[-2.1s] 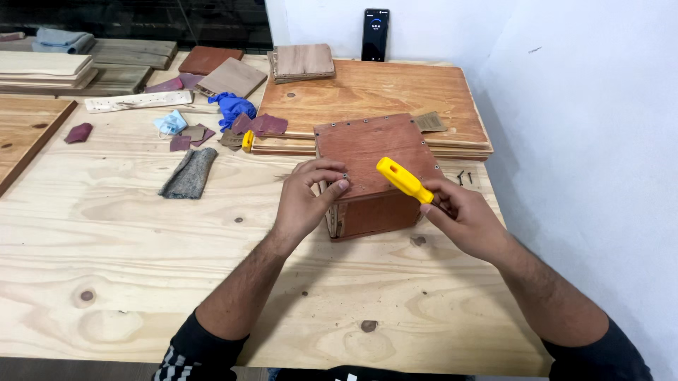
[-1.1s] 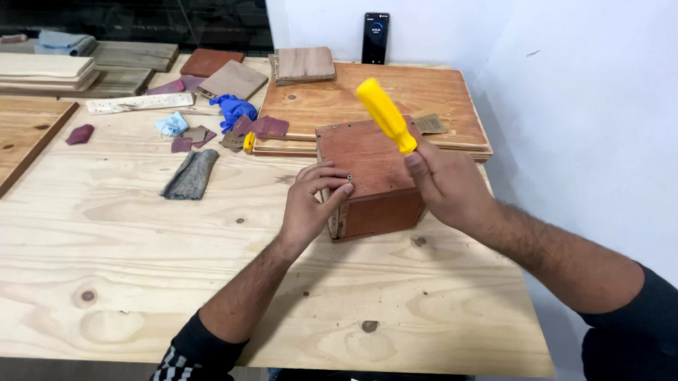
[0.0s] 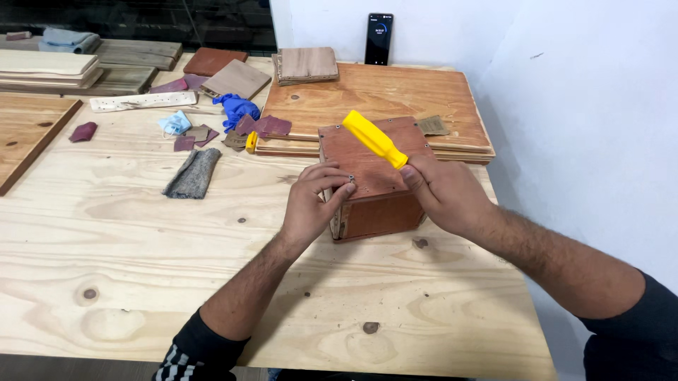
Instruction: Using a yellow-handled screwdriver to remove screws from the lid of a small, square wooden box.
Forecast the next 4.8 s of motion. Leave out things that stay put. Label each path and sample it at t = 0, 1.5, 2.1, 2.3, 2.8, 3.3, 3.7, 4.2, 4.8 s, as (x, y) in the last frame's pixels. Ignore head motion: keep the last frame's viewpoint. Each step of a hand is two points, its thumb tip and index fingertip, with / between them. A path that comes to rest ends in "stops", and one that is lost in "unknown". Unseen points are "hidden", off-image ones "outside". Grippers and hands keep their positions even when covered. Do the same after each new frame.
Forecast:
yellow-handled screwdriver: (393, 156) (389, 153) (370, 180) (365, 192) (375, 164) (392, 130) (428, 113) (383, 102) (374, 108)
left hand: (352, 186)/(351, 182) (352, 189)/(352, 183) (352, 187)/(352, 181) (351, 188)/(351, 182) (352, 188)/(352, 180) (354, 189)/(352, 182) (361, 197)/(359, 176) stops
right hand: (405, 167)/(414, 181) (393, 176)/(404, 189) (382, 187)/(399, 202) (380, 186)/(394, 202) (388, 175)/(396, 188) (388, 163)/(399, 187) (430, 101)/(401, 101) (384, 62)/(383, 33) (381, 70)/(399, 21)

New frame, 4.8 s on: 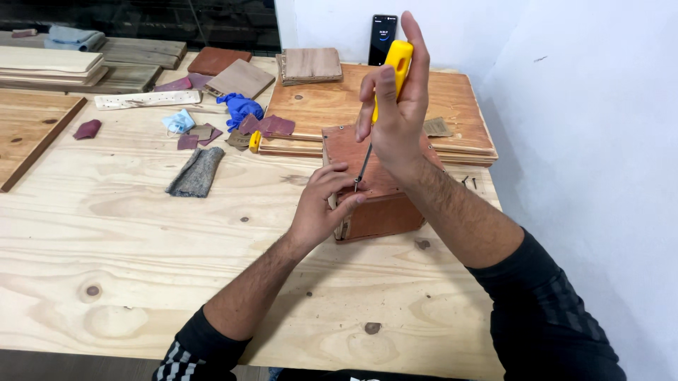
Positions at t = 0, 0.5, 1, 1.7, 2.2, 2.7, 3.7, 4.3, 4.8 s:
yellow-handled screwdriver: (379, 108) (357, 114) (374, 116) (371, 120) (371, 117) (364, 122) (365, 126) (365, 121) (378, 120)
left hand: (364, 197)/(365, 186) (363, 196)/(364, 188) (362, 202)/(363, 189) (364, 203)/(365, 191) (363, 199)/(364, 187) (362, 201)/(365, 188) (373, 161)/(364, 122) (388, 119)/(377, 109) (395, 119)/(382, 95)
right hand: (387, 70)/(406, 22) (371, 63)/(358, 39) (364, 87)/(363, 57) (366, 86)/(361, 63) (370, 74)/(364, 44) (356, 84)/(342, 59) (332, 87)/(368, 69) (339, 100)/(355, 60) (361, 80)/(387, 68)

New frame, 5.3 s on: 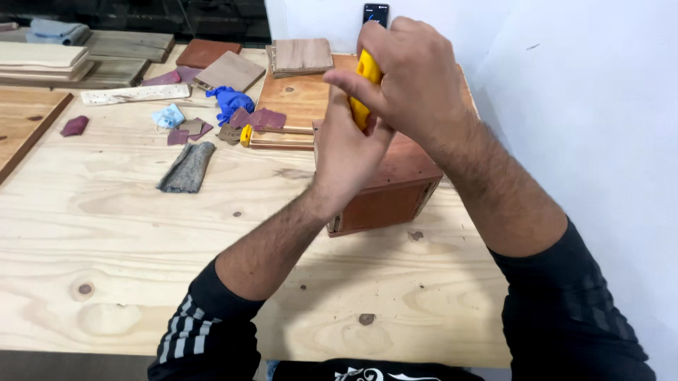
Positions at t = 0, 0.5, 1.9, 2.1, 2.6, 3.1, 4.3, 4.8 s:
yellow-handled screwdriver: (360, 114) (348, 123) (347, 122) (344, 133) (362, 120) (352, 123) (352, 129) (357, 127)
left hand: (392, 118)/(374, 107) (372, 122)/(371, 114) (377, 134)/(360, 134) (366, 138)/(362, 111) (359, 194)/(350, 150) (357, 208)/(348, 169) stops
right hand: (326, 84)/(370, 70) (319, 85)/(345, 77) (328, 68)/(331, 107) (331, 66)/(331, 105) (351, 68)/(353, 97) (330, 84)/(347, 118) (349, 43)/(339, 86) (359, 40)/(343, 80)

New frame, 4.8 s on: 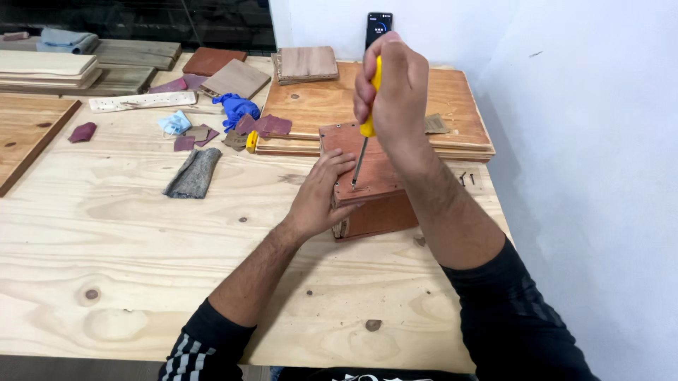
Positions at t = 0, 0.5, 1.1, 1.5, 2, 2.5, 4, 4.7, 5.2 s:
yellow-handled screwdriver: (369, 125) (372, 126) (371, 128) (359, 128) (349, 128) (358, 125) (362, 126) (350, 134) (354, 106)
left hand: (360, 203)/(353, 164) (361, 203)/(353, 165) (360, 204)/(353, 166) (360, 204)/(353, 167) (360, 203)/(352, 166) (360, 204)/(352, 165) (361, 203)/(352, 166) (348, 177)/(345, 124) (380, 52)/(378, 91)
right hand: (373, 36)/(355, 78) (395, 36)/(362, 76) (391, 48)/(372, 86) (367, 34)/(343, 91) (345, 54)/(335, 100) (353, 43)/(351, 93) (362, 44)/(352, 85) (355, 94)/(328, 106) (392, 170)/(393, 155)

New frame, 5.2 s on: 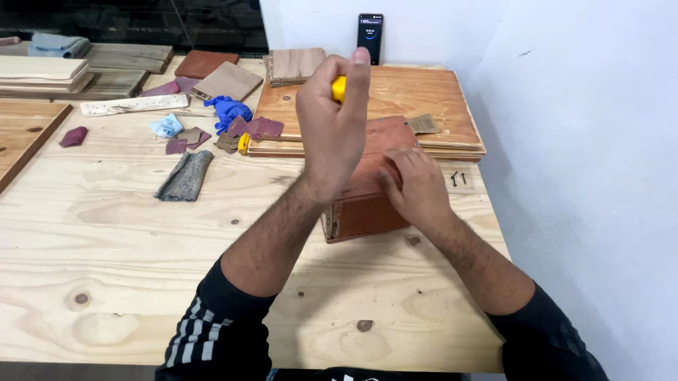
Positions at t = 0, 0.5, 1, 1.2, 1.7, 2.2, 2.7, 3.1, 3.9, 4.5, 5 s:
yellow-handled screwdriver: (338, 106) (332, 123) (344, 126) (341, 132) (351, 128) (349, 129) (346, 133) (348, 138) (339, 124) (340, 126) (343, 141)
left hand: (361, 53)/(362, 92) (334, 36)/(339, 69) (333, 34)/(348, 74) (363, 49)/(344, 90) (375, 46)/(367, 90) (378, 62)/(363, 94) (367, 61)/(358, 94) (367, 56)/(360, 90) (347, 53)/(348, 78) (353, 53)/(353, 89) (372, 77)/(345, 104)

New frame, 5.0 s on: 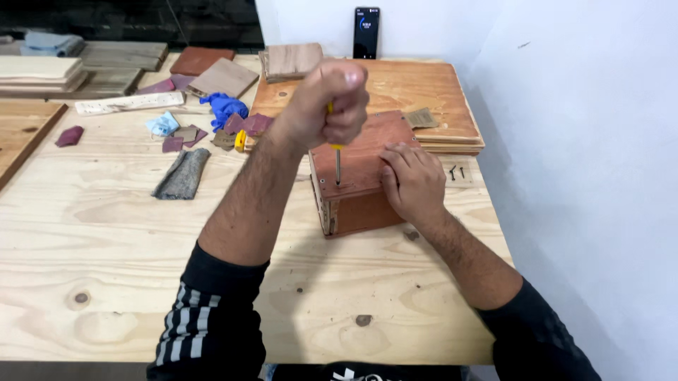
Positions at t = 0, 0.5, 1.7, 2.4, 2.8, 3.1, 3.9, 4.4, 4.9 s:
yellow-handled screwdriver: (337, 139) (336, 136) (344, 130) (342, 116) (335, 129) (338, 131) (330, 124) (345, 139) (342, 132)
left hand: (365, 73)/(338, 101) (354, 59)/(330, 95) (365, 51)/(360, 89) (334, 48)/(362, 78) (333, 44)/(346, 88) (323, 42)/(344, 83) (342, 56)/(330, 83) (372, 61)/(348, 94) (358, 51)/(341, 89)

